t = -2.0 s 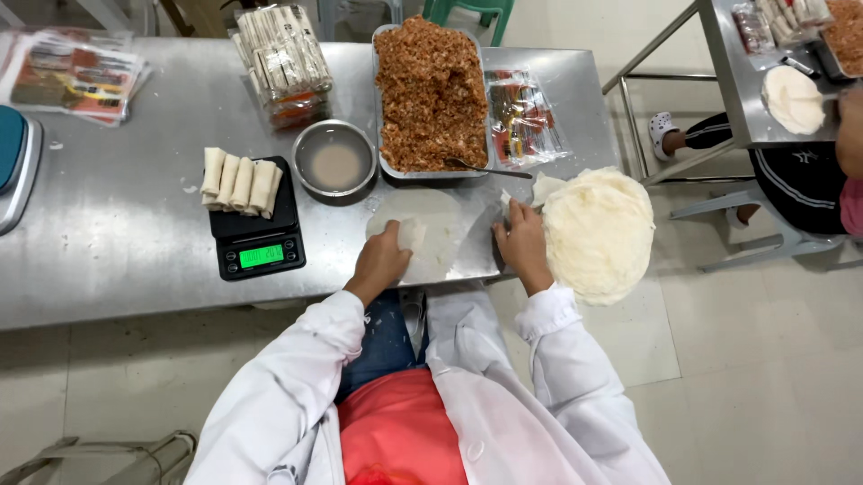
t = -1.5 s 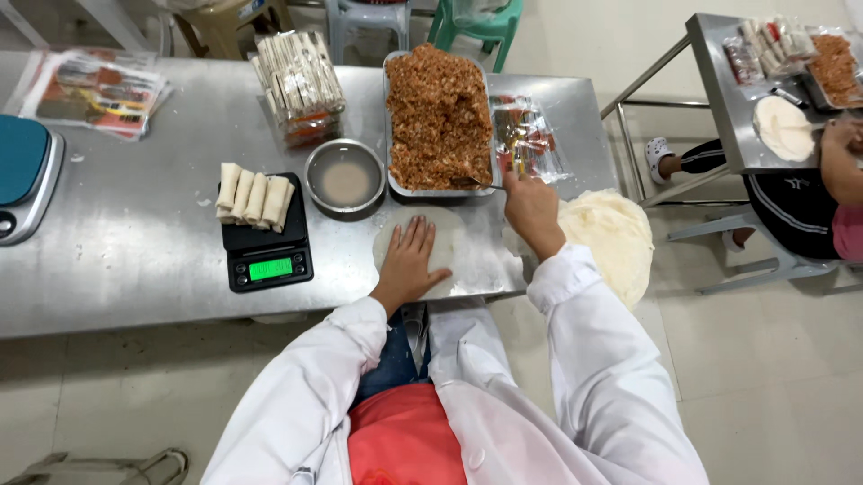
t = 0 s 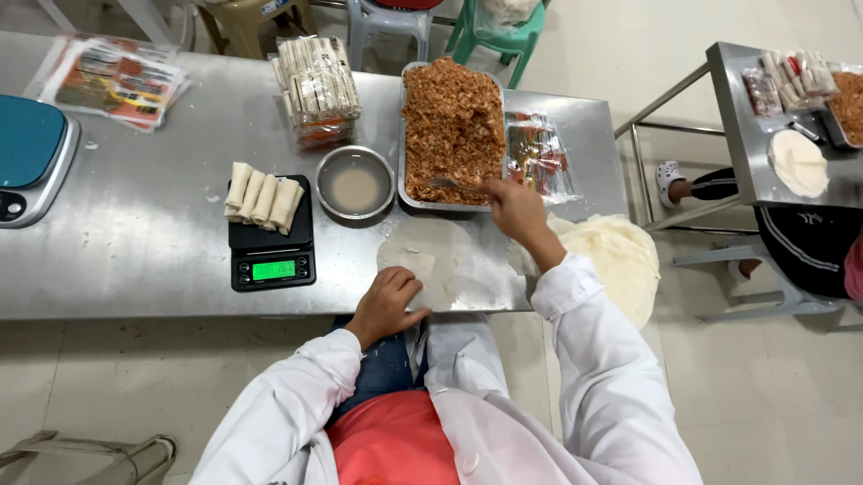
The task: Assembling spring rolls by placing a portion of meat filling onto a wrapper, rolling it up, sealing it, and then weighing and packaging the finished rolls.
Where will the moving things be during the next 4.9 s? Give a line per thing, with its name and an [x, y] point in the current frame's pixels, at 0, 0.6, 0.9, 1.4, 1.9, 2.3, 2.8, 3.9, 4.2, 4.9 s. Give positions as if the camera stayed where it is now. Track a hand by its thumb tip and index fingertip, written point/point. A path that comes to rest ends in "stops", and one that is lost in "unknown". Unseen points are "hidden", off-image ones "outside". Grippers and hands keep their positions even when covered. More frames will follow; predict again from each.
metal fork: [461, 186] [468, 198] [457, 239] [482, 200] [491, 210] stops
spring roll wrapper: [425, 256] [425, 256] [425, 256] [425, 256] [425, 256] [423, 266] [427, 257] [425, 259] [438, 271] [418, 267]
portion of meat filling: hidden hidden [425, 227] [419, 278] [416, 277] [418, 284] hidden hidden hidden hidden
left hand: [429, 308]/[420, 283] [410, 310]/[410, 304] [401, 300]/[404, 291] [397, 297]/[399, 290] [410, 322]/[414, 317] [406, 336]/[409, 331] [423, 281]/[418, 273] [404, 276]/[413, 266] [421, 283]/[430, 276] [420, 296]/[418, 286]
right hand: [488, 198]/[481, 195] [488, 203]/[476, 198] [484, 254]/[471, 242] [502, 212]/[486, 206] [422, 297]/[428, 289] [429, 303]/[431, 301] [424, 283]/[424, 276] [419, 288]/[406, 280] [455, 297]/[450, 286] [433, 290]/[420, 259]

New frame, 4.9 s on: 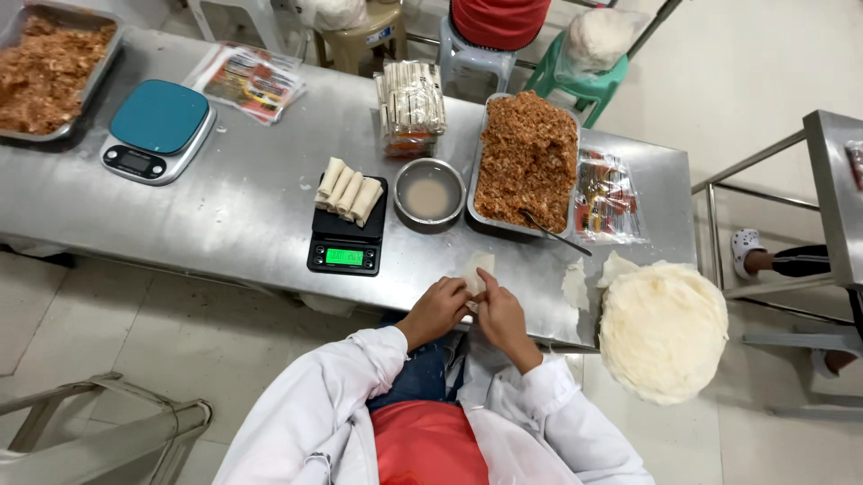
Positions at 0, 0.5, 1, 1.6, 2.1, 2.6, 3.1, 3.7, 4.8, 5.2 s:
spring roll wrapper: [476, 275] [477, 273] [478, 270] [482, 276] [486, 263] [448, 273] [461, 280] [471, 272] [354, 181] [344, 181]
left hand: [471, 306]/[470, 295] [472, 294]/[466, 291] [469, 288]/[466, 284] [475, 286]/[473, 277] [478, 267]/[480, 262] [451, 280]/[456, 269] [450, 282]/[452, 278] [480, 304]/[478, 256] [362, 197]/[346, 189] [418, 239]/[408, 233]
right hand: [485, 302]/[477, 270] [474, 300]/[475, 279] [475, 293]/[468, 278] [482, 287]/[481, 255] [490, 267]/[489, 241] [451, 263]/[454, 228] [478, 276]/[469, 263] [493, 270]/[485, 244] [616, 327]/[631, 322] [684, 335]/[681, 333]

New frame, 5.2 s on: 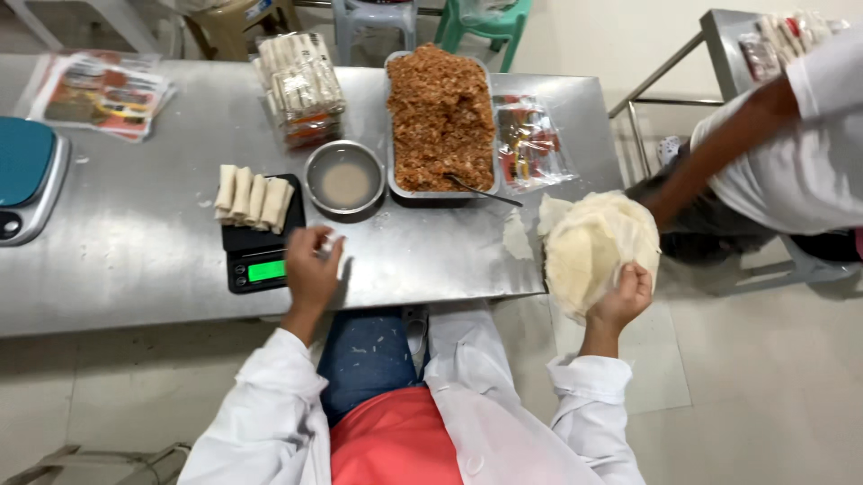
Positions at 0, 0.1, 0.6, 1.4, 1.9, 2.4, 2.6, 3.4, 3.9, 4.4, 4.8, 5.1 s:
metal fork: [483, 193] [483, 193] [483, 193] [483, 193] [470, 184] [460, 185] [454, 186] [443, 261] [472, 183] [491, 196] stops
spring roll wrapper: [607, 249] [590, 263] [425, 276] [431, 256] [430, 253] [419, 254] stops
portion of meat filling: hidden hidden hidden hidden hidden hidden hidden [421, 248] [418, 267] stops
left hand: [344, 236]/[331, 232] [382, 252]/[376, 248] [433, 256]/[424, 230] [391, 270]/[392, 262] [440, 267]/[439, 258] [411, 277]/[409, 273] [406, 280]/[403, 277] [397, 286]/[395, 275] [397, 287]/[395, 275] [395, 288]/[393, 278] [396, 288]/[394, 278] [403, 306]/[405, 298]
right hand: [622, 266]/[619, 265] [601, 267]/[597, 254] [447, 292]/[459, 259] [474, 242]/[472, 229] [493, 198]/[494, 194] [477, 190]/[478, 187] [475, 192]/[474, 189] [480, 276]/[468, 266] [492, 186]/[486, 188] [414, 228]/[419, 187] [445, 284]/[438, 264] [438, 274]/[444, 277]

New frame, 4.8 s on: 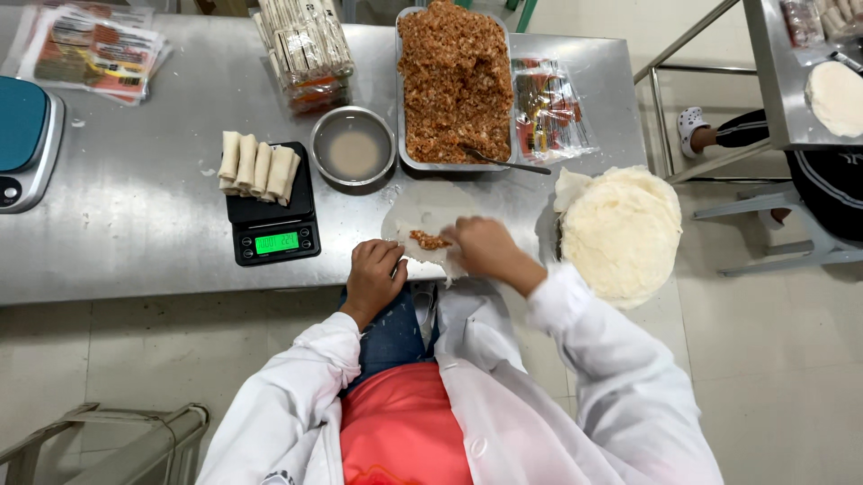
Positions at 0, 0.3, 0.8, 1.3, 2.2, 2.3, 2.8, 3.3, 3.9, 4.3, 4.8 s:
spring roll wrapper: [429, 226] [435, 228] [442, 221] [436, 225] [433, 218] [435, 216] [453, 225] [436, 232] [424, 231] [423, 221] [424, 219]
left hand: [406, 260]/[404, 250] [412, 279]/[414, 271] [437, 241]/[434, 229] [425, 248]/[423, 232] [398, 236]/[403, 231] [406, 239]/[413, 232] [422, 244]/[430, 232] [417, 258]/[421, 244] [415, 257]/[417, 243] [418, 247]/[407, 231] [413, 237]/[412, 235]
right hand: [455, 257]/[449, 237] [449, 247]/[455, 250] [453, 229]/[458, 217] [428, 250]/[427, 239] [430, 241]/[410, 234] [432, 242]/[412, 236] [477, 248]/[475, 240] [441, 249]/[440, 247] [438, 239]/[421, 229] [425, 246]/[418, 224] [422, 242]/[410, 232]

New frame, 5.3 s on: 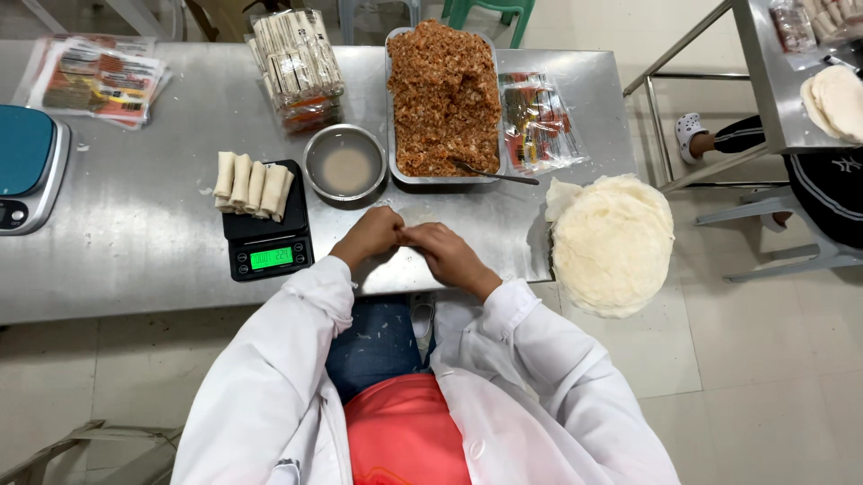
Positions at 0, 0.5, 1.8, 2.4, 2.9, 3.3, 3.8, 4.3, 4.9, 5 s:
spring roll wrapper: [411, 225] [410, 223] [400, 250] [402, 248] [401, 237] [389, 305] [264, 173] stops
printed plastic packaging bag: hidden hidden hidden hidden hidden hidden [543, 120] [543, 120] [566, 83] [556, 97]
left hand: [403, 235]/[402, 238] [410, 237]/[410, 233] [388, 251]/[393, 237] [406, 277]/[402, 234] [393, 243]/[402, 225] [382, 305]/[381, 296] [288, 201]/[260, 180] [443, 291]/[444, 277] [386, 267]/[384, 261] [400, 275]/[392, 257]
right hand: [417, 244]/[401, 228] [422, 237]/[409, 214] [416, 219]/[399, 203] [423, 228]/[403, 213] [406, 254]/[413, 217] [399, 312]/[390, 283] [405, 268]/[413, 234] [562, 183]/[572, 172] [581, 109]/[581, 106] [562, 128]/[553, 117]

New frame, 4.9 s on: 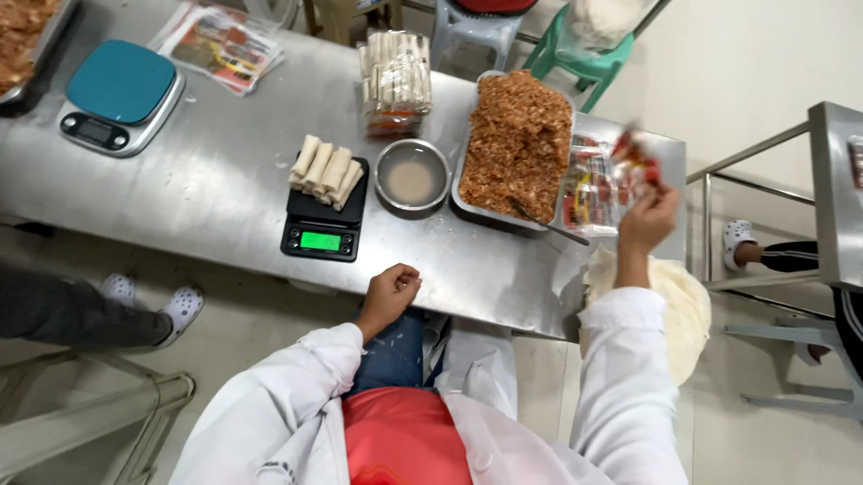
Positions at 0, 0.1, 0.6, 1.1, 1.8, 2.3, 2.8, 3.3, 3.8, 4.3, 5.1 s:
printed plastic packaging bag: [636, 164] [627, 175] [437, 288] [437, 291] [473, 300] [437, 286] [437, 264] [423, 264] [413, 255] [413, 255] [443, 272]
bunch of spring rolls: hidden hidden hidden hidden hidden hidden [342, 179] [350, 173] [355, 244] [422, 264] [548, 285]
left hand: [418, 284]/[417, 278] [430, 295]/[427, 276] [420, 308]/[410, 301] [427, 288]/[418, 294] [472, 339]/[495, 319] [418, 259]/[416, 260] [399, 273]/[394, 269] [392, 269]/[391, 264] [366, 233]/[367, 231] [440, 264]/[434, 260] [483, 290]/[482, 289]
right hand: [644, 192]/[645, 188] [625, 205]/[618, 192] [478, 284]/[479, 267] [458, 283]/[462, 264] [491, 272]/[471, 250] [490, 285]/[479, 273] [346, 222]/[344, 190] [356, 197]/[358, 167] [378, 270]/[364, 254] [435, 272]/[445, 245] [538, 297]/[565, 279]

